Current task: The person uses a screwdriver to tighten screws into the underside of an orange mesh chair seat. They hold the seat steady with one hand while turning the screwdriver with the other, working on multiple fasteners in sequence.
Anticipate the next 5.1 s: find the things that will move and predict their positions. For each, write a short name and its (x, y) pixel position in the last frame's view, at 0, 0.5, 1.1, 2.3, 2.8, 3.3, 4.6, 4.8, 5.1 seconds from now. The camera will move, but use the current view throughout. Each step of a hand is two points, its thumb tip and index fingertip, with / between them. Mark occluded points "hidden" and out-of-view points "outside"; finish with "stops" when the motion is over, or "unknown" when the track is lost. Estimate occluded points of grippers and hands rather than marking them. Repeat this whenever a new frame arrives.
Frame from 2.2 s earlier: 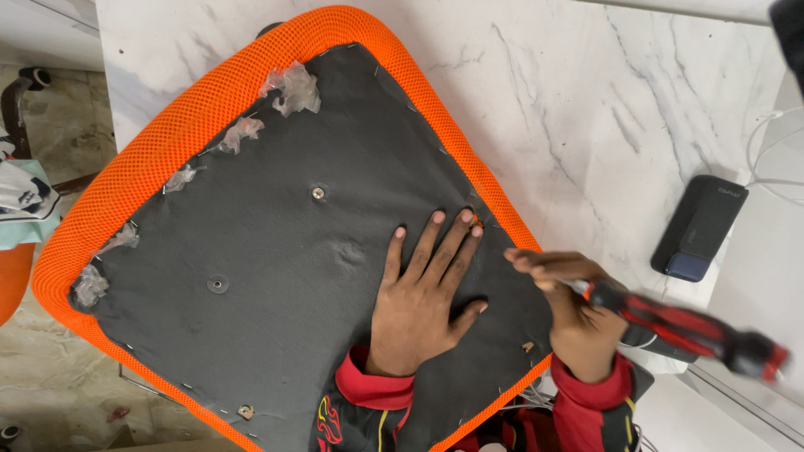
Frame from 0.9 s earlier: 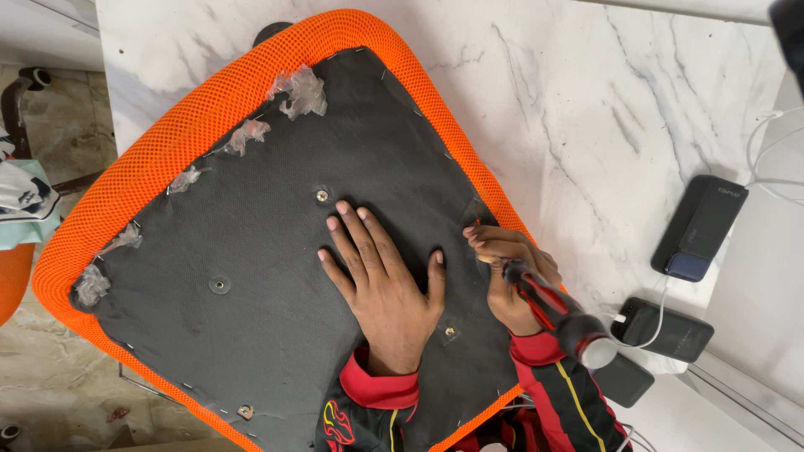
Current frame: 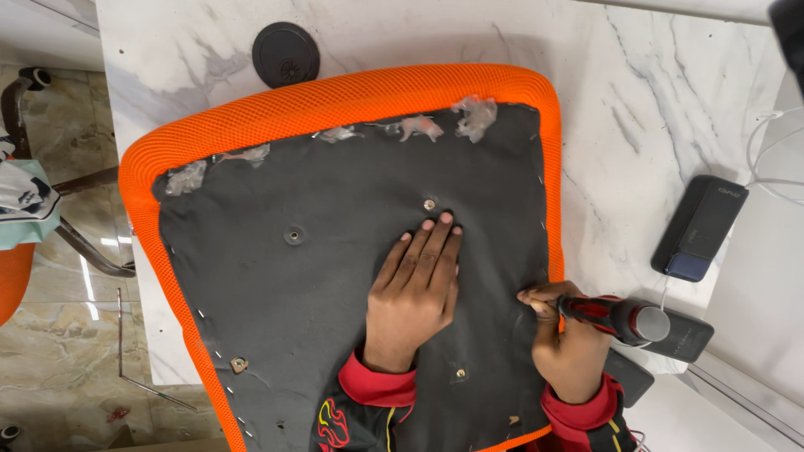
orange mesh chair seat with black underside: (358, 274) (375, 291) (386, 298) stops
red and black screwdriver: (601, 314) (582, 255) (602, 212) (556, 250) (511, 266) (542, 262) (543, 271) (526, 269) (518, 301)
small silver screw: (430, 205) (430, 205) hidden hidden hidden hidden (461, 241) stops
left hand: (453, 261)/(455, 225) (478, 269)/(437, 209) (460, 241)/(457, 224) (446, 242)/(450, 233) (444, 248)/(450, 239) (447, 248)/(452, 236) (449, 249)/(454, 233) (448, 247)/(451, 235) (449, 259)/(448, 215)
right hand: (537, 292)/(534, 298) (528, 274)/(519, 269) (493, 223)/(496, 221) (479, 237)/(470, 231) (475, 238)/(470, 234) (474, 238)/(472, 234) (463, 244)/(478, 232) (473, 247)/(476, 236) (457, 250)/(471, 238)

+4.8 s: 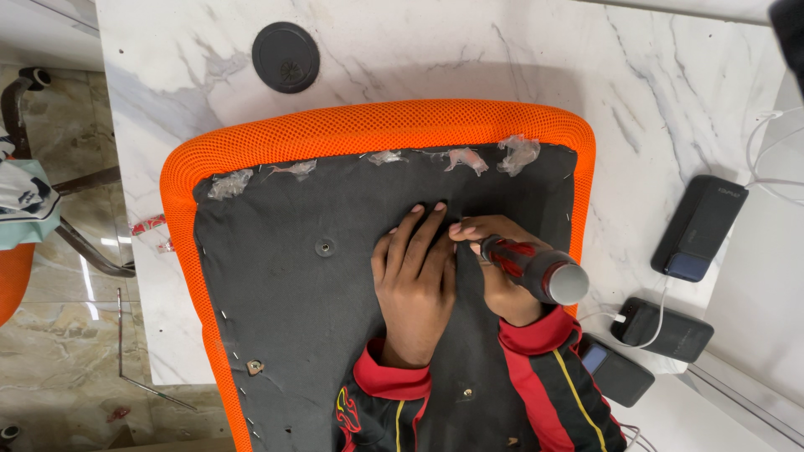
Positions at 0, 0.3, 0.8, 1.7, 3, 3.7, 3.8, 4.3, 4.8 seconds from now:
red and black screwdriver: (524, 264) (515, 295) (553, 254) (565, 274) (532, 270) (565, 256) (565, 247) (553, 263) (541, 255)
left hand: (446, 243)/(449, 231) (447, 254)/(446, 211) (468, 258)/(444, 198) (470, 259)/(444, 202) stops
right hand: (471, 242)/(474, 231) (455, 245)/(469, 233) (473, 232)/(475, 226) (472, 241)/(482, 224) (459, 246)/(466, 234) (467, 236)/(478, 224) stops

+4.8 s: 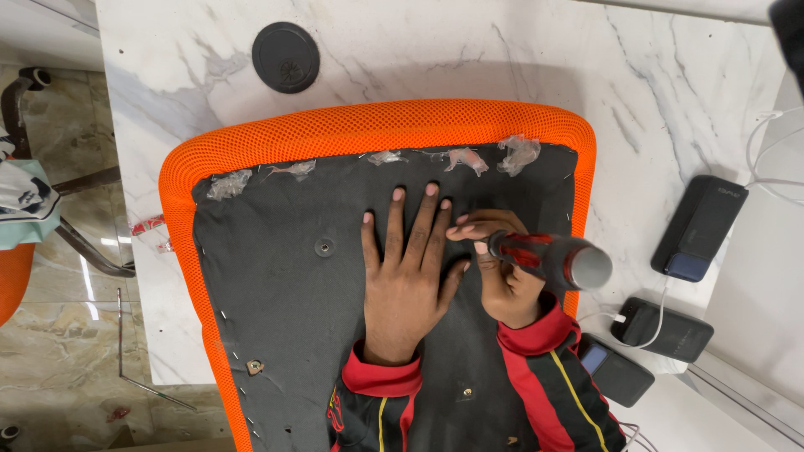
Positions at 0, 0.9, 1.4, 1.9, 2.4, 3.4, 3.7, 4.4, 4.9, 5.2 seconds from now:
red and black screwdriver: (540, 255) (530, 272) (568, 266) (547, 256) (563, 234) (456, 280) (493, 300) (565, 204) (615, 224) (614, 256)
left hand: (467, 260)/(444, 208) (467, 262)/(444, 208) (467, 261)/(444, 207) (466, 261)/(445, 207) (466, 260)/(443, 207) (462, 255)/(445, 204) (462, 260)/(446, 210) (463, 261)/(443, 207) (467, 259)/(455, 214) (464, 257)/(458, 217)
right hand: (472, 239)/(468, 230) (466, 245)/(459, 231) (474, 244)/(471, 225) (471, 244)/(469, 224) (473, 238)/(477, 219) (447, 253)/(455, 235) (448, 247)/(457, 236) (455, 246)/(464, 235) (487, 226)/(487, 231) (489, 227)/(487, 233)

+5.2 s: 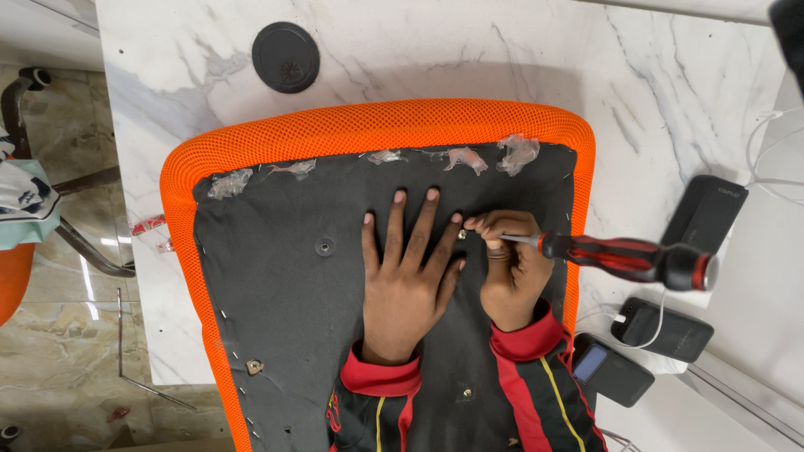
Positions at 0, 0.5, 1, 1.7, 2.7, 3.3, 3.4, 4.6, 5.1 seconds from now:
red and black screwdriver: (613, 256) (615, 240) (561, 282) (583, 262) (598, 273) (590, 282) (583, 282) (580, 286) (583, 270)
left hand: (463, 257)/(458, 217) (455, 261)/(451, 235) (455, 263)/(453, 229) (460, 269)/(460, 241) stops
right hand: (489, 227)/(487, 233) (487, 229)/(487, 228) (472, 241)/(481, 220) (470, 238)/(492, 230) (480, 240)/(487, 234) (468, 242)/(491, 228) (470, 241)/(496, 231) (464, 243)/(473, 232) (476, 244)/(478, 223)

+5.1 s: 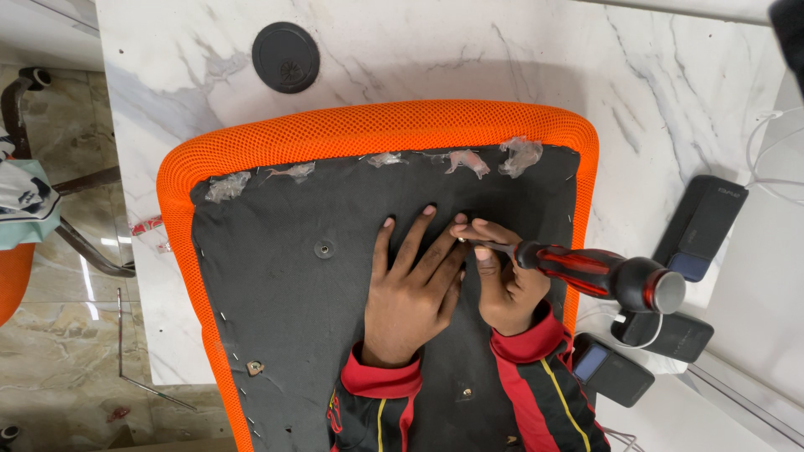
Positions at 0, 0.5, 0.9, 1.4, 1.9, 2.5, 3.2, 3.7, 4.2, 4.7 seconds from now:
red and black screwdriver: (584, 270) (603, 270) (584, 289) (597, 273) (606, 273) (605, 269) (609, 264) (613, 271) (587, 315) (453, 342)
right hand: (477, 244)/(480, 223) (480, 240)/(492, 223) (468, 244)/(479, 229) (472, 247)/(484, 233) (486, 244)/(483, 228) (485, 239)/(488, 233) (487, 241)/(489, 226) (480, 243)/(493, 233) (468, 252)/(479, 234) (465, 260)/(460, 248)

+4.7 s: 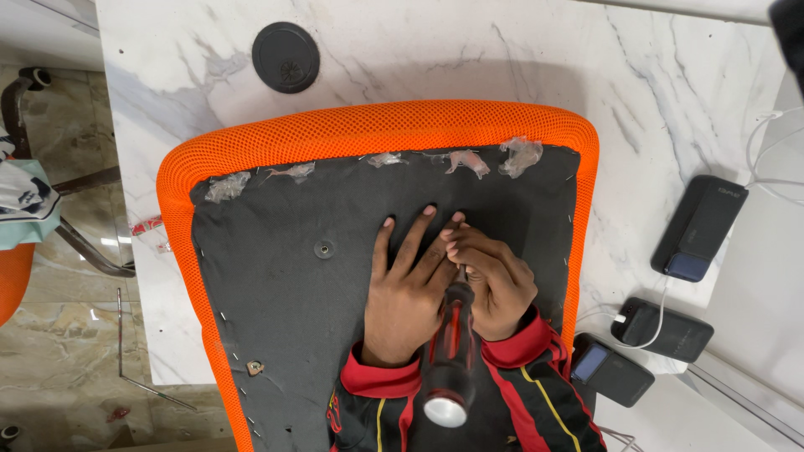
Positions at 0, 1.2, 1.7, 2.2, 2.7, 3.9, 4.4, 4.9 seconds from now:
red and black screwdriver: (452, 342) (575, 292) (577, 312) (587, 312) (605, 280) (624, 271) (608, 280) (599, 294)
left hand: (455, 271)/(456, 249) (460, 269)/(461, 245) (458, 269)/(464, 244) (456, 271)/(463, 245) (455, 268)/(462, 244) (446, 262)/(457, 243) (440, 251)/(445, 219) (443, 253)/(456, 228)
right hand: (464, 259)/(459, 247) (480, 247)/(484, 229) (471, 246)/(484, 238) (471, 246)/(491, 241) (473, 246)/(489, 226) (491, 241)/(510, 214) (478, 247)/(491, 225) (484, 248)/(491, 237)

